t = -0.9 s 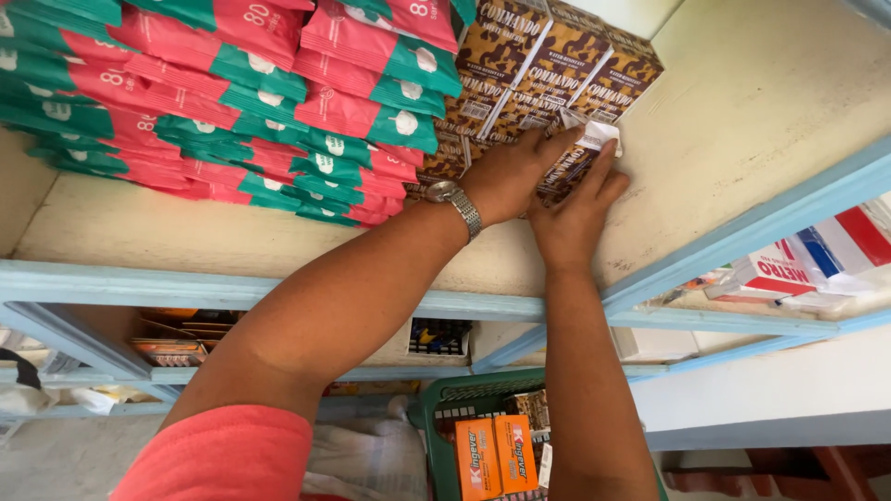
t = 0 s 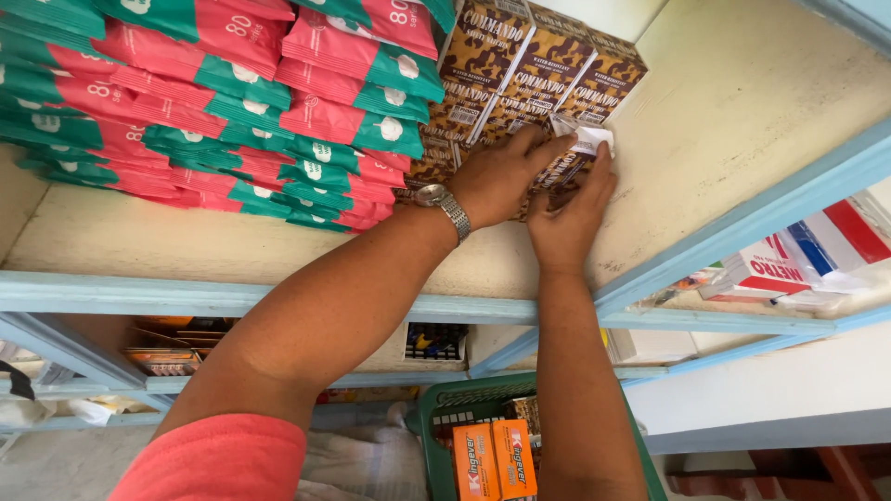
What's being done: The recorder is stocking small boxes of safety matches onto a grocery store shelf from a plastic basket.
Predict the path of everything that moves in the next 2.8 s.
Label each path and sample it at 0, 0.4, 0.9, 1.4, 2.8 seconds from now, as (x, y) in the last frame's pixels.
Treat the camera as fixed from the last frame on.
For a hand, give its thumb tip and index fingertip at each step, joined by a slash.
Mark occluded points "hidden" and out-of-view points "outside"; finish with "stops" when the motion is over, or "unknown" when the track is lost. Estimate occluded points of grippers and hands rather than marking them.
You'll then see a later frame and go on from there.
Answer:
brown camouflage Commando match pack: (569, 161) (565, 160) (569, 201) (540, 207) (540, 207)
brown camouflage Commando match pack: (550, 471) (550, 471) (550, 471) (550, 471) (472, 498)
left hand: (532, 188)/(574, 136) (533, 187)/(574, 142) (565, 226)/(611, 196) (448, 390)/(476, 377) outside/(413, 491)
right hand: (543, 189)/(606, 141) (553, 190)/(611, 142) (572, 203)/(617, 181) (581, 417)/(601, 403) (535, 481)/(494, 440)

